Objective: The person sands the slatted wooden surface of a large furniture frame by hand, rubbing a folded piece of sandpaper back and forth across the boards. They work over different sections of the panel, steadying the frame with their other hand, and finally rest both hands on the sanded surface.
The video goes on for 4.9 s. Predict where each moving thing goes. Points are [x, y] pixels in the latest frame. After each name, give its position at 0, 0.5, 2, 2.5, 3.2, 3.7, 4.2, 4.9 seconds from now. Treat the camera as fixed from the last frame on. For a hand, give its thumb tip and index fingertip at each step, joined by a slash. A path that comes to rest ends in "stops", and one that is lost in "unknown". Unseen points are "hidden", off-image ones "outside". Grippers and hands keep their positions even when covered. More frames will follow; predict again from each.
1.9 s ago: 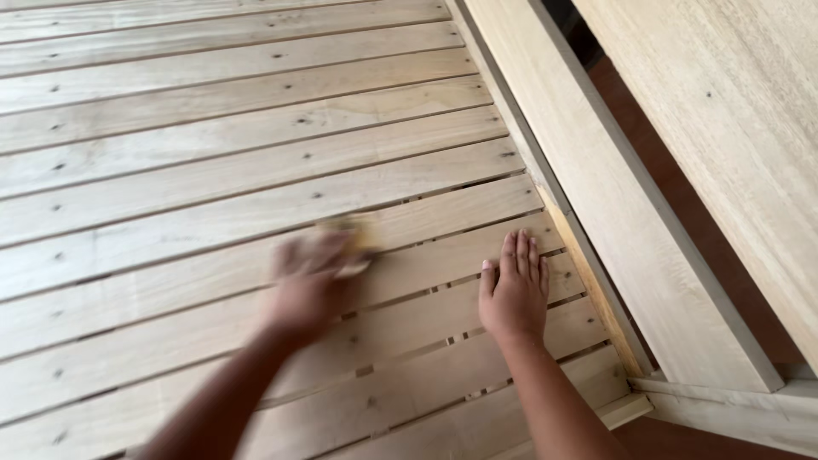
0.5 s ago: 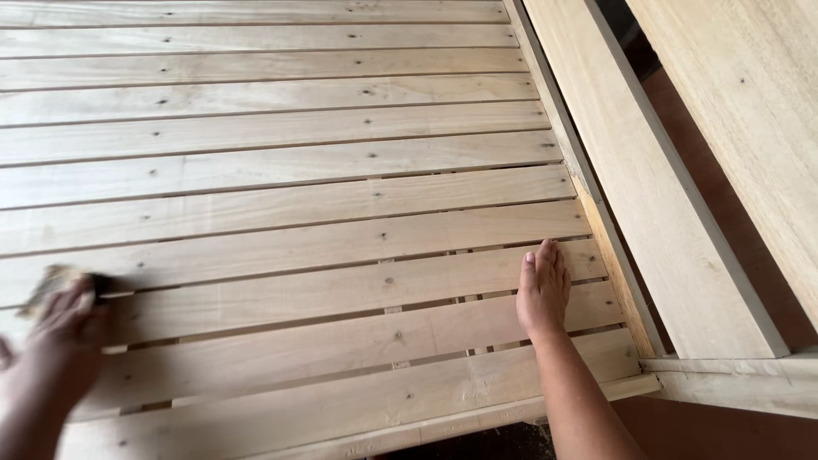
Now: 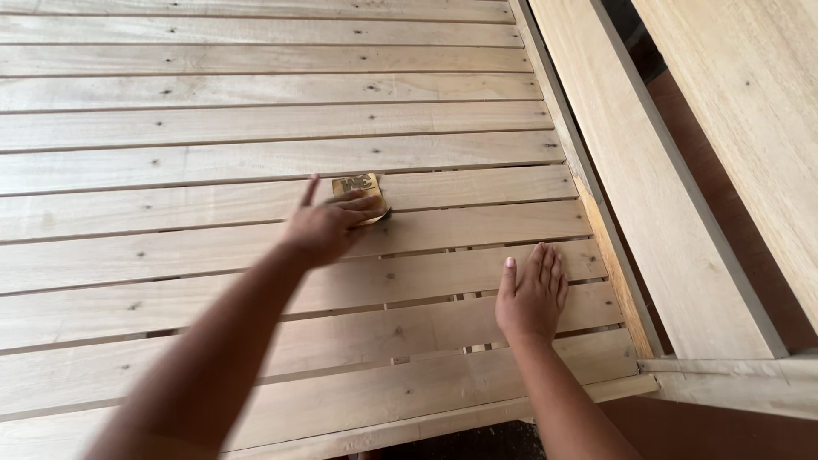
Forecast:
folded yellow-backed sandpaper: [360, 199] [353, 201] [353, 269] [479, 345] outside [107, 346] outside [46, 232]
left hand: [363, 227]/[378, 209] [358, 231]/[375, 212] [377, 321]/[388, 282] [479, 385]/[493, 372] outside [121, 390]/[145, 345] [19, 309]/[18, 265] [74, 259]/[95, 226]
right hand: [510, 262]/[545, 244] [503, 267]/[542, 247] [574, 278]/[567, 261] [517, 254]/[523, 245] [140, 260]/[162, 220] [130, 238]/[131, 201] [203, 201]/[213, 186] [191, 214]/[203, 190]

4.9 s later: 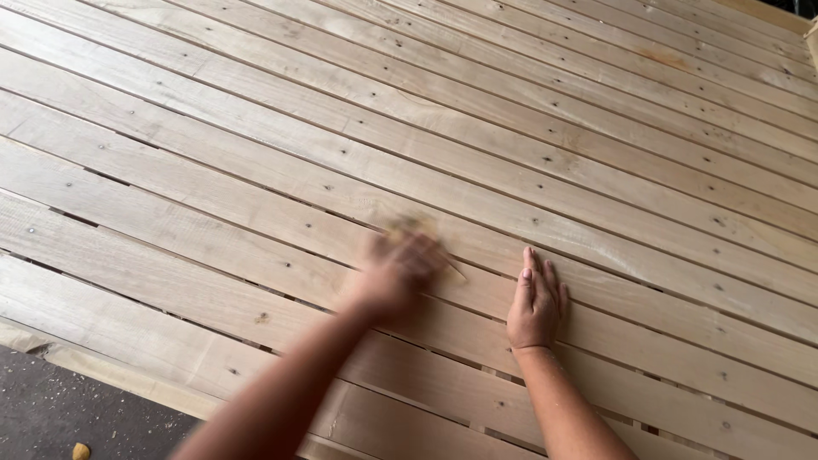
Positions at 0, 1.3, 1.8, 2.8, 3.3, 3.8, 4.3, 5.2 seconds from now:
folded yellow-backed sandpaper: [415, 240] [455, 252] [362, 177] [445, 198] [400, 184] [251, 165] [534, 207] [472, 190]
left hand: [426, 271]/[452, 251] [456, 290]/[476, 264] [381, 195]/[403, 172] [485, 228]/[494, 190] [419, 219]/[441, 193] [290, 168]/[279, 153] [542, 231]/[553, 218] [482, 208]/[486, 195]
right hand: [527, 273]/[528, 250] [529, 291]/[553, 262] [538, 295]/[564, 267] [519, 288]/[563, 262] [520, 287]/[562, 262] [536, 290]/[560, 263] stops

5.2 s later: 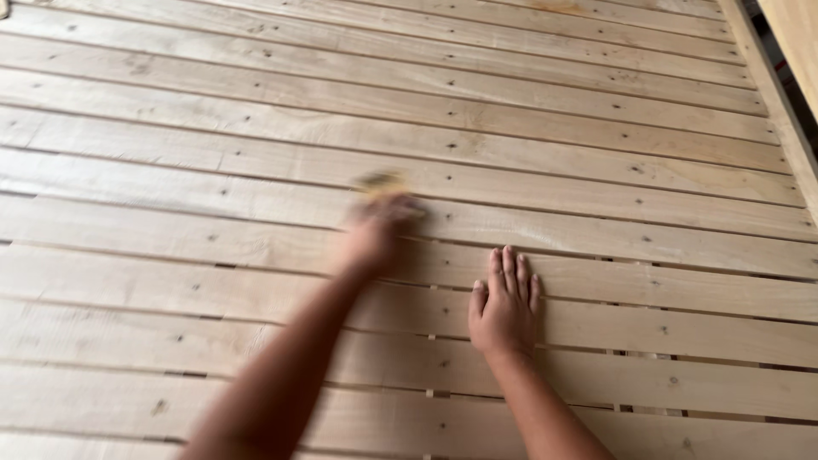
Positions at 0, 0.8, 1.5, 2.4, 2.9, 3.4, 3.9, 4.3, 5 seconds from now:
folded yellow-backed sandpaper: [387, 195] [387, 332] [476, 378] outside outside [235, 294] [139, 197] outside [46, 124]
left hand: [401, 212]/[404, 196] [389, 371]/[392, 351] [469, 434]/[494, 405] outside [3, 321]/outside [243, 346]/[255, 304] [155, 252]/[170, 218] [18, 164]/[19, 134] [71, 146]/[80, 120]
right hand: [481, 284]/[499, 250] [490, 317]/[496, 283] [495, 354]/[501, 318] [112, 320]/[126, 265] [125, 299]/[143, 257] [290, 237]/[303, 213] [270, 247]/[303, 222] [280, 235]/[305, 204] [279, 237]/[312, 207]

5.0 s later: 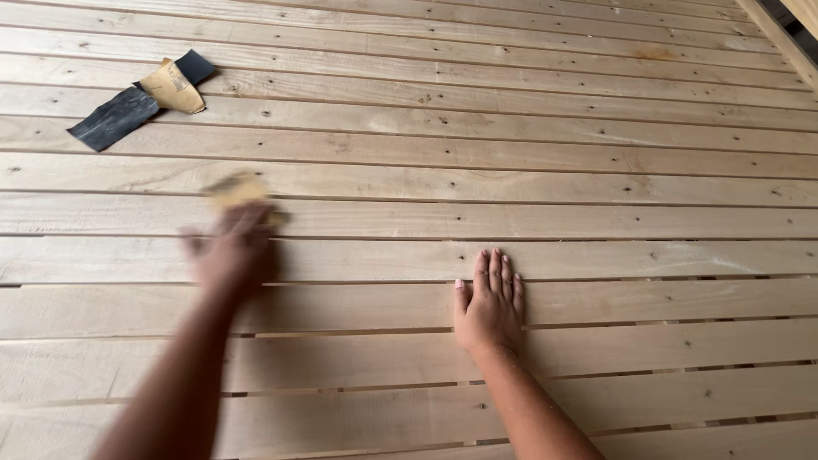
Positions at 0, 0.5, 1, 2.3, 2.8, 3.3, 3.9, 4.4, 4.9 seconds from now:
folded yellow-backed sandpaper: [243, 199] [416, 234] outside outside [212, 457] outside outside outside outside
left hand: [268, 219]/[266, 192] [433, 269]/[435, 243] [26, 342]/[21, 314] outside outside outside outside outside outside
right hand: [461, 282]/[487, 250] [469, 278]/[490, 247] [452, 294]/[479, 257] [235, 379]/[263, 332] [245, 400]/[262, 355] [222, 442]/[253, 384] outside/[261, 399] outside/[265, 406] outside/[241, 429]

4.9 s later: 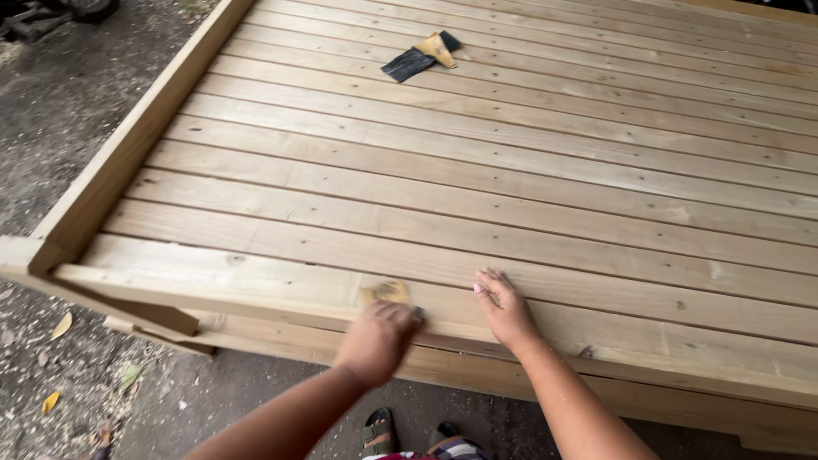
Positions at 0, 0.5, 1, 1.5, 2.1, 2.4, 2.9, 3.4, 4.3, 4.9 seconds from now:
folded yellow-backed sandpaper: [389, 300] [446, 316] [237, 237] [276, 175] [316, 187] [294, 165] [296, 140] [295, 116] [414, 170] [438, 163]
left hand: [417, 326]/[416, 316] [472, 334]/[470, 328] [256, 252]/[256, 219] [287, 196]/[301, 171] [320, 211]/[334, 192] [318, 184]/[325, 163] [321, 150]/[324, 140] [318, 124]/[321, 113] [415, 195]/[432, 171] [443, 180]/[454, 161]
right hand: [473, 284]/[474, 266] [504, 281]/[500, 267] [466, 249]/[488, 223] [449, 208]/[480, 193] [442, 204]/[474, 187] stops

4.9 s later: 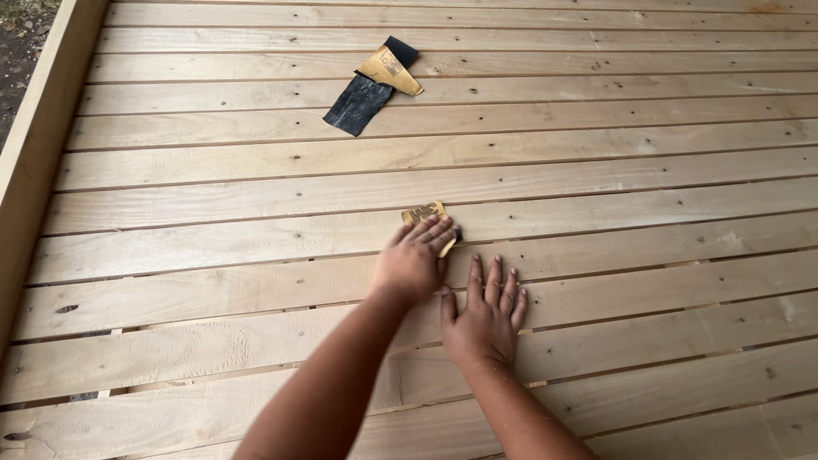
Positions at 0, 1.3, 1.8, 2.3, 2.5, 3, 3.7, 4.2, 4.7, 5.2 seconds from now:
folded yellow-backed sandpaper: [431, 226] [145, 315] [75, 391] [264, 357] [194, 374] [168, 405] [146, 298] [146, 177] [137, 224] [104, 401]
left hand: [442, 249]/[449, 218] [181, 334]/[173, 287] [122, 401]/[104, 347] [251, 368]/[261, 366] [131, 378]/[143, 372] [40, 346]/[34, 344] [30, 295]/[50, 320] [29, 311]/[51, 325] [30, 299]/[53, 318] [42, 283]/[69, 295]
right hand: [446, 290]/[479, 254] [451, 277]/[481, 245] [445, 273]/[477, 241] [286, 342]/[275, 314] [213, 381]/[225, 371] [155, 447]/[149, 389] [130, 329]/[132, 282] [106, 193]/[114, 151] [92, 252]/[103, 207] outside/[72, 406]

